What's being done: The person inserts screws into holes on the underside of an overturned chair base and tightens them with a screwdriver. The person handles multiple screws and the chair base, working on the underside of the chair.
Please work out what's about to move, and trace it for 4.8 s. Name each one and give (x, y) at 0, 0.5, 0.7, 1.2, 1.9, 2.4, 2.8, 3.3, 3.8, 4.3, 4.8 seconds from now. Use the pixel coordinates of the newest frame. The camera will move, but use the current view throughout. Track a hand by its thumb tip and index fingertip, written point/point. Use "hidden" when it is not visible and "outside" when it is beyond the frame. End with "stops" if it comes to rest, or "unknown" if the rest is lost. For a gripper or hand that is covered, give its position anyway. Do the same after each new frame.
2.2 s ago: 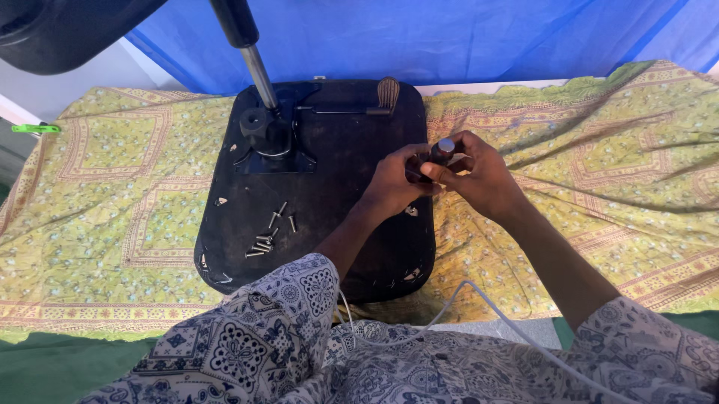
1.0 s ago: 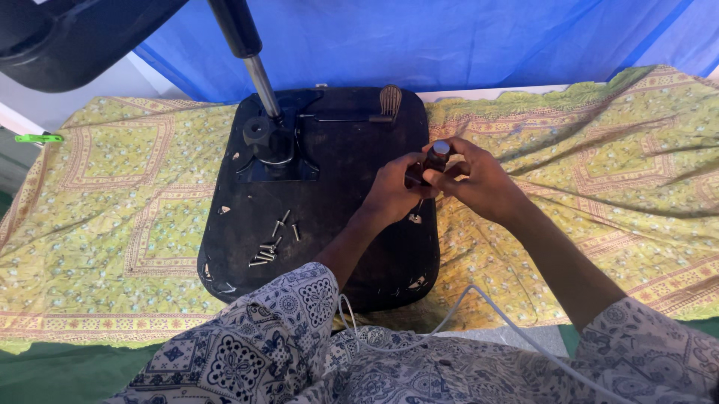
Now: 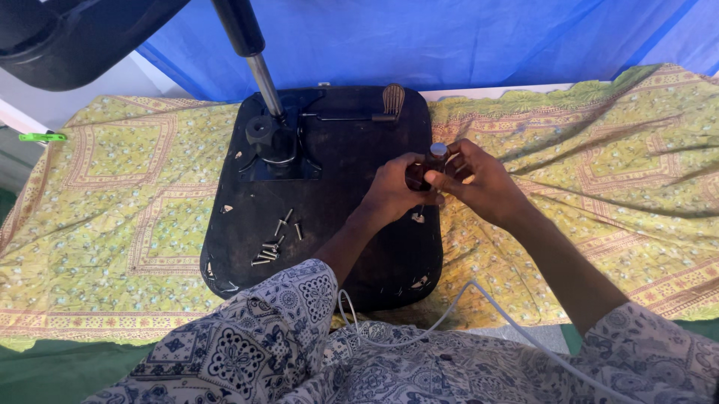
left hand: (439, 201)/(428, 168) (441, 203)/(431, 172) (439, 200)/(434, 172) (437, 201)/(436, 173) (433, 203)/(433, 175) (435, 202)/(440, 173) (433, 203)/(436, 174) (437, 199)/(431, 185) stops
right hand: (429, 179)/(445, 164) (430, 179)/(440, 163) (430, 178)/(439, 157) (432, 180)/(446, 156) (433, 182)/(428, 166) (436, 180)/(431, 169) (436, 179)/(436, 158) (431, 182)/(444, 154) stops

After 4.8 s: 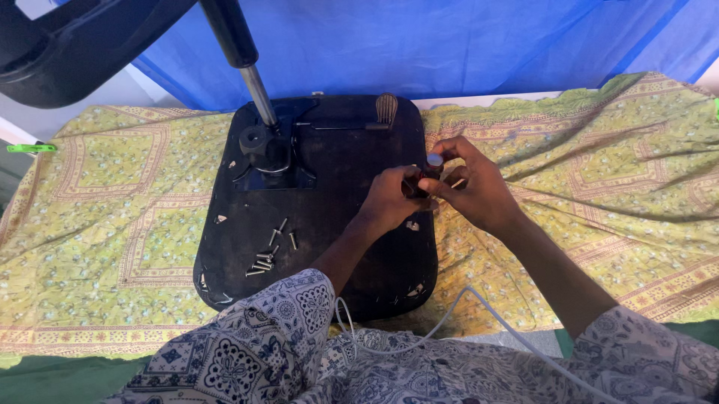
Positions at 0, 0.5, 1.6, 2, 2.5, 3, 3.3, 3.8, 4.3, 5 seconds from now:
left hand: (435, 206)/(426, 188) (436, 209)/(424, 186) (436, 210)/(428, 184) (437, 212)/(428, 180) (437, 206)/(434, 170) (436, 205)/(428, 176) (441, 196)/(439, 174) (434, 196)/(437, 173) (431, 203)/(425, 171) (431, 211)/(421, 170)
right hand: (426, 185)/(437, 154) (424, 190)/(436, 166) (426, 195)/(437, 171) (427, 198)/(426, 175) (430, 188)/(426, 170) (429, 185)/(434, 168) (433, 183)/(428, 161) (430, 185)/(429, 167) stops

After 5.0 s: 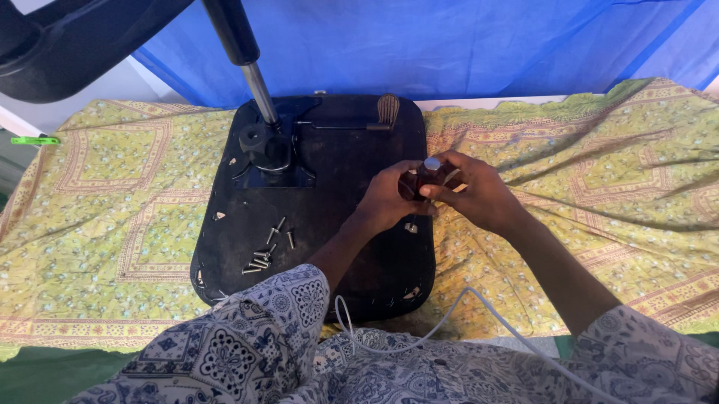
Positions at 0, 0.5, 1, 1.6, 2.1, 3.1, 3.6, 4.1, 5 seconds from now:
screwdriver with dark red handle: (428, 176) (430, 178) (432, 174) (434, 175) (432, 170) (431, 165) (433, 169) (438, 175) (453, 171)
silver screw: (410, 228) (410, 225) (412, 220) (415, 221) (413, 220) (418, 217) (421, 217) (424, 220) (425, 211)
left hand: (433, 212)/(423, 170) (432, 211)/(429, 179) (432, 200)/(433, 176) (430, 204)/(435, 180) (430, 199)/(427, 178) (425, 191)/(433, 171) (425, 196)/(436, 183) (444, 202)/(443, 189) (348, 199)/(347, 187)
right hand: (424, 192)/(431, 168) (423, 191)/(432, 165) (423, 187)/(414, 161) (431, 187)/(428, 169) (424, 193)/(435, 161) (424, 176)/(443, 139) (441, 176)/(432, 146) (442, 186)/(442, 157) (449, 179)/(455, 150)

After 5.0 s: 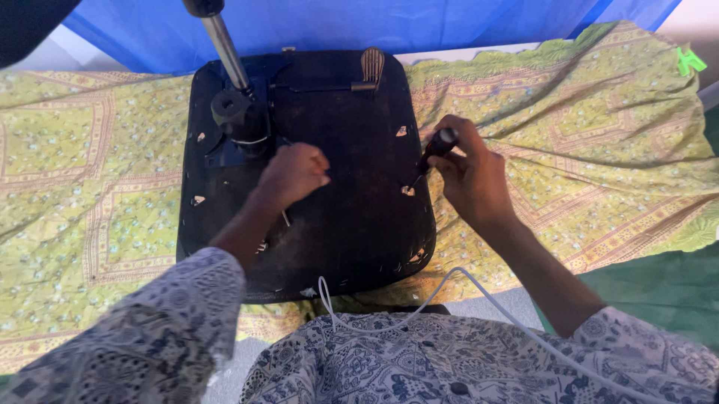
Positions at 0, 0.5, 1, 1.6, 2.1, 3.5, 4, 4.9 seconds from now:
screwdriver with dark red handle: (437, 147) (429, 140) (433, 144) (454, 143) (476, 170) (475, 208) (486, 220) (458, 201)
silver screw: hidden hidden hidden hidden (416, 242) (422, 244) (424, 248) (401, 259)
left hand: (325, 183)/(322, 169) (266, 213)/(269, 197) (294, 194)/(288, 184) (400, 221)/(401, 215) (418, 250)/(422, 234) (420, 252)/(417, 234) (421, 264)/(425, 243) (373, 233)/(375, 215)
right hand: (432, 156)/(439, 125) (425, 151)/(431, 118) (428, 157)/(433, 120) (443, 158)/(461, 123) (464, 183)/(487, 151) (454, 221)/(480, 188) (466, 230)/(491, 209) (442, 214)/(457, 191)

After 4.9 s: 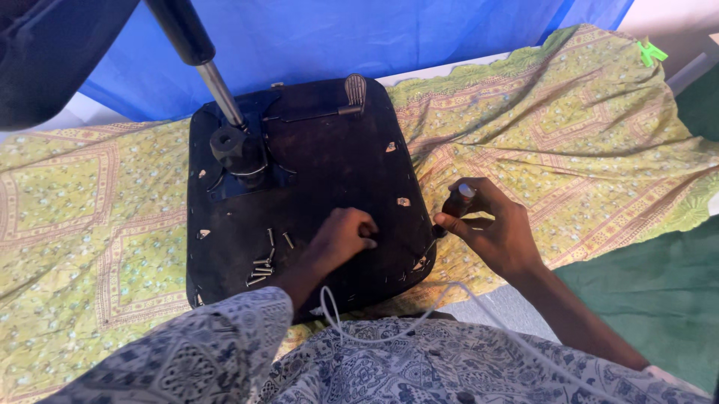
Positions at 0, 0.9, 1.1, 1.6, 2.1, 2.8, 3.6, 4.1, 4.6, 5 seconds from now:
screwdriver with dark red handle: (455, 205) (408, 189) (403, 177) (388, 148) (393, 140) (390, 138) (375, 147) (368, 146) (364, 147) (361, 144)
silver screw: (289, 240) (272, 242) (291, 235) (341, 216) hidden hidden hidden hidden hidden hidden
left hand: (375, 246)/(374, 228) (278, 237)/(267, 236) (283, 220)/(273, 222) (344, 213)/(336, 214) (379, 220)/(384, 217) (410, 267)/(411, 258) (411, 270)/(407, 265) (415, 265)/(412, 258) stops
right hand: (441, 220)/(453, 195) (396, 205)/(404, 177) (388, 197)/(395, 167) (376, 168)/(383, 140) (381, 160)/(387, 133) (379, 157)/(383, 133) (365, 168)/(368, 138) (360, 170)/(358, 142) (357, 170)/(356, 140) (355, 169)/(354, 138)

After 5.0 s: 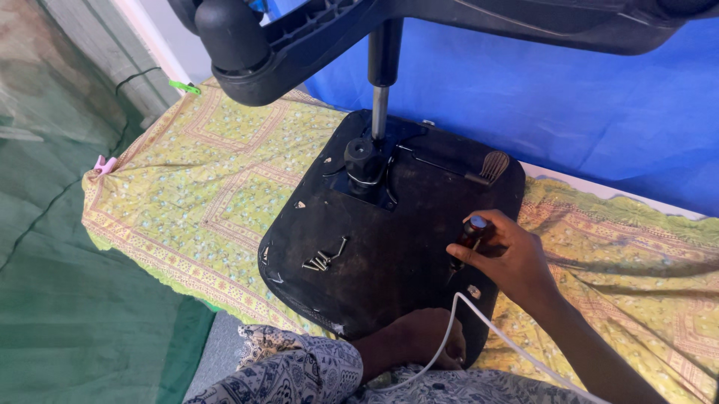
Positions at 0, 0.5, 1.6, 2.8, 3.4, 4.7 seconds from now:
screwdriver with dark red handle: (471, 235) (459, 231) (446, 229) (475, 235) (506, 269) (507, 305)
left hand: (455, 372)/(457, 359) (455, 370)/(455, 356) (450, 367)/(452, 355) (452, 368)/(450, 356) (452, 371)/(449, 357) (445, 364)/(443, 346)
right hand: (452, 254)/(467, 224) (442, 249)/(455, 221) (430, 246)/(439, 216) (458, 250)/(465, 224) (481, 296)/(483, 280) (477, 324)/(484, 303)

